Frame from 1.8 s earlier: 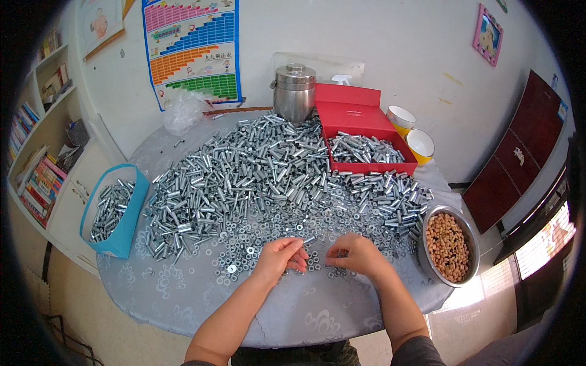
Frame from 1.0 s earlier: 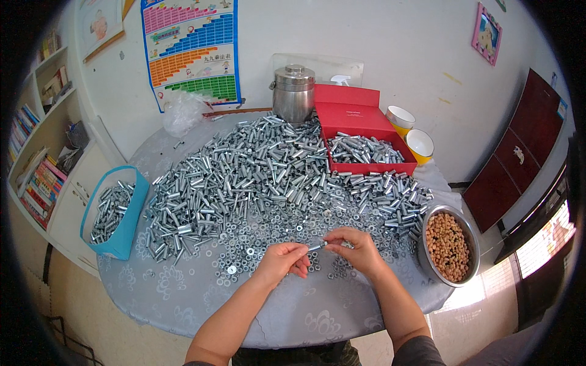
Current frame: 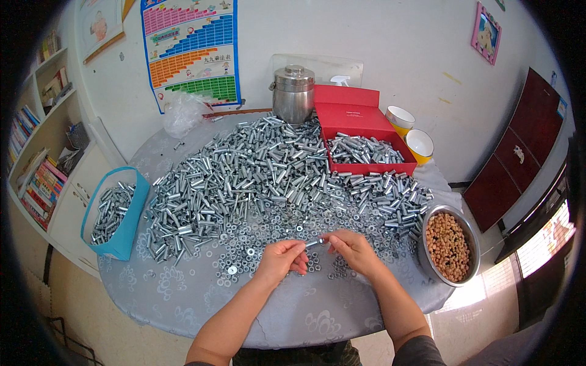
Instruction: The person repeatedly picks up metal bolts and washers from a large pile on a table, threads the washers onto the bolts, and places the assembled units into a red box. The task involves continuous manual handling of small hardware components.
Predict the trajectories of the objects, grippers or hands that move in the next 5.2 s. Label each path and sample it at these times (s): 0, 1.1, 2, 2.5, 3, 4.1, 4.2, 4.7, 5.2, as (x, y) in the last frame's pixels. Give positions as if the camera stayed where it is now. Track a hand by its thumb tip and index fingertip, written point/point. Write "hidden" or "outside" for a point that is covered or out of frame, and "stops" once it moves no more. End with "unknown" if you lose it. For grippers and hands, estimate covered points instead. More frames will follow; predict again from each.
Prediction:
silver sleeved bolt: hidden hidden hidden hidden (259, 208) (305, 239) (304, 239) (290, 233) (291, 234)
left hand: (302, 245)/(307, 246) (286, 233)/(288, 234) (246, 222)/(240, 214) (229, 209)/(225, 207) (263, 210)/(259, 210) (312, 253)/(308, 236) (310, 250)/(306, 233) (295, 236)/(291, 222) (295, 235)/(291, 222)
right hand: (332, 237)/(325, 238) (374, 162)/(370, 158) (319, 231)/(323, 226) (334, 237)/(337, 232) (327, 240)/(330, 233) (320, 245)/(314, 234) (316, 249)/(309, 237) (308, 266)/(311, 259) (317, 261)/(315, 255)

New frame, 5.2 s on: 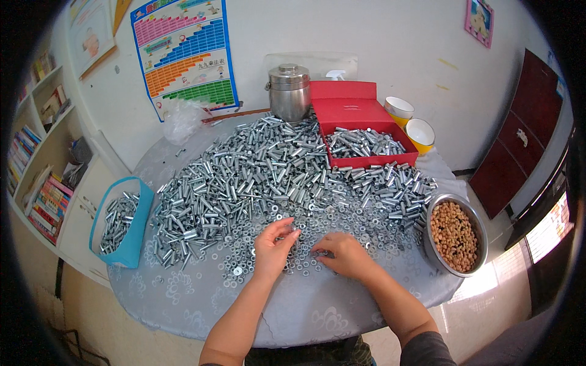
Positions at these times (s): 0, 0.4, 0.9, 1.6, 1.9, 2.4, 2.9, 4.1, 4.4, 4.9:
silver sleeved bolt: (294, 232) (296, 237) (300, 238) (309, 237) (315, 236) (307, 229) (312, 233) (311, 234) (316, 237) (313, 239)
left hand: (298, 233)/(293, 220) (296, 233)/(294, 222) (294, 232)/(294, 229) (297, 234)/(297, 234) (305, 237)/(306, 236) (297, 233)/(300, 230) (301, 236)/(304, 235) stops
right hand: (321, 258)/(319, 252) (322, 251)/(321, 248) (322, 245)/(322, 242) (322, 243)/(321, 234) (328, 237)/(326, 228) (335, 240)/(336, 234) (332, 231)/(333, 229) (333, 243)/(333, 233) (331, 237)/(329, 227) (327, 239)/(329, 235)

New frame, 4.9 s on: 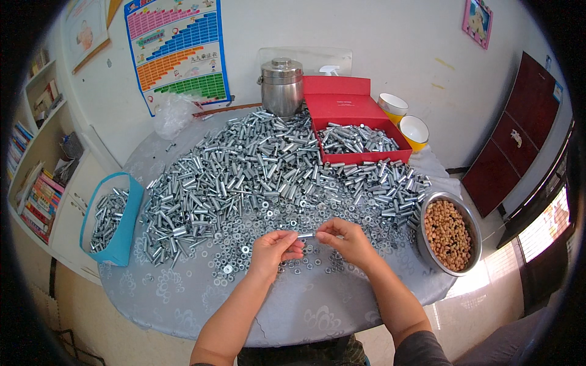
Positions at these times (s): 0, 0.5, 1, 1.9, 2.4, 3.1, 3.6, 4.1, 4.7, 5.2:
silver sleeved bolt: (305, 236) (306, 235) (303, 233) (334, 194) hidden hidden hidden hidden hidden hidden
silver sleeved bolt: hidden hidden hidden hidden hidden (235, 214) (280, 224) (300, 236) (309, 238) (291, 231)
left hand: (294, 234)/(297, 236) (294, 234)/(297, 236) (290, 231)/(293, 233) (283, 227)/(287, 226) (242, 220)/(242, 215) (237, 216)/(232, 207) (284, 228)/(282, 222) (304, 241)/(302, 225) (311, 248)/(310, 239) (294, 235)/(291, 227)
right hand: (319, 237)/(321, 233) (325, 227)/(323, 235) (325, 225)/(318, 233) (348, 197)/(342, 192) (317, 229)/(312, 216) (318, 235)/(313, 227) (315, 239)/(311, 224) (317, 236)/(315, 216) (317, 234)/(320, 221) (314, 252)/(312, 244)

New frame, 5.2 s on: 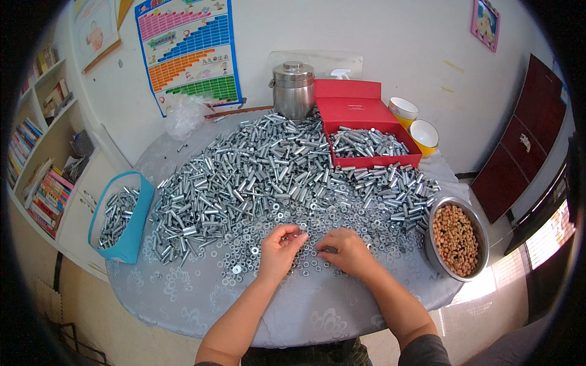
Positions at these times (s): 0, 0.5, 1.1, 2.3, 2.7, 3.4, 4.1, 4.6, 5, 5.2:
silver sleeved bolt: (301, 233) (309, 237) (316, 238) (313, 235) (313, 236) (309, 235) (313, 236) (313, 236) (305, 231) (306, 232)
small silver washer: (318, 251) (319, 238) (322, 235) hidden hidden hidden hidden hidden hidden hidden
left hand: (304, 238)/(301, 230) (299, 233)/(300, 230) (304, 236)/(306, 237) (301, 235)/(304, 236) (300, 235)/(303, 237) (297, 233)/(300, 235) (301, 234)/(303, 237) (302, 235)/(303, 239) (295, 230)/(296, 234) (296, 231)/(297, 235)
right hand: (323, 255)/(321, 247) (325, 241)/(321, 237) (327, 238)/(323, 229) (332, 232)/(334, 227) (327, 237)/(328, 232) (330, 244)/(332, 239) (329, 239)/(329, 229) (334, 228)/(328, 233) (333, 242)/(333, 236) (330, 249)/(331, 241)

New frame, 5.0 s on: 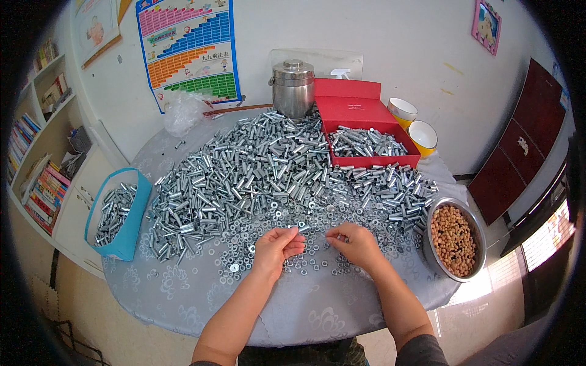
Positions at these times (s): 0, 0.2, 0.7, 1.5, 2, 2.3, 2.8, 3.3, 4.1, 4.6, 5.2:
silver sleeved bolt: (303, 230) (304, 230) (311, 236) (309, 233) (309, 233) (314, 237) (318, 241) hidden hidden hidden hidden
silver bolt: hidden hidden hidden hidden hidden hidden hidden (250, 210) (276, 213) (301, 222) (304, 230)
small silver nut: hidden (325, 245) (324, 233) (324, 229) (320, 230) (323, 235) hidden hidden hidden hidden hidden
left hand: (293, 228)/(294, 232) (295, 229)/(296, 233) (301, 234)/(302, 238) (298, 231)/(299, 235) (297, 231)/(298, 235) (304, 236)/(304, 236) (253, 216)/(245, 204) (253, 214)/(251, 208) (274, 217)/(275, 214) (298, 228)/(302, 222) (302, 234)/(305, 229)
right hand: (331, 241)/(331, 235) (328, 248)/(330, 239) (326, 238)/(327, 230) (334, 227)/(326, 233) (333, 227)/(324, 232) (327, 234)/(321, 232) (327, 240)/(325, 242) (372, 186)/(370, 175) (380, 209)/(377, 197) (369, 209)/(367, 204) (369, 214)/(366, 205)

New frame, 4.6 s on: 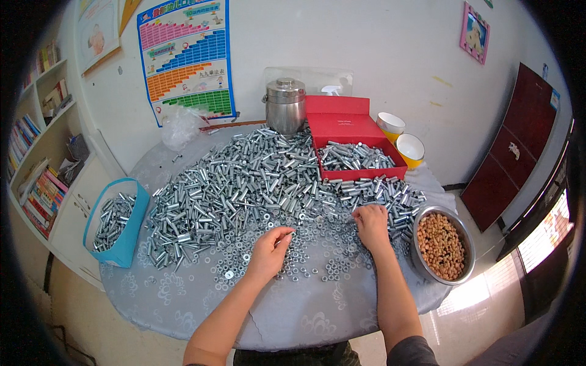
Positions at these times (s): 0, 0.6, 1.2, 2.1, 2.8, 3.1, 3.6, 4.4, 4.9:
silver bolt: (292, 231) (295, 240) (293, 243) (301, 250) (294, 243) (294, 246) (300, 248) (295, 240) (299, 242)
silver metal sleeve: hidden (354, 218) (323, 234) (307, 249) (297, 244) (295, 246) (302, 248) (297, 239) (301, 241)
left hand: (289, 237)/(293, 232) (293, 243)/(297, 239) (296, 245)/(297, 243) (296, 243)/(303, 243) (291, 242)/(298, 246) (295, 245)/(298, 248) (296, 245)/(299, 251) (290, 242)/(291, 245) (292, 243)/(294, 246)
right hand: (358, 219)/(356, 214) (358, 224)/(355, 215) (328, 237)/(328, 229) (310, 253)/(308, 243) (330, 255)/(332, 250) (324, 255)/(327, 250) (312, 251)/(312, 246) (342, 227)/(341, 222) (323, 243)/(325, 238)

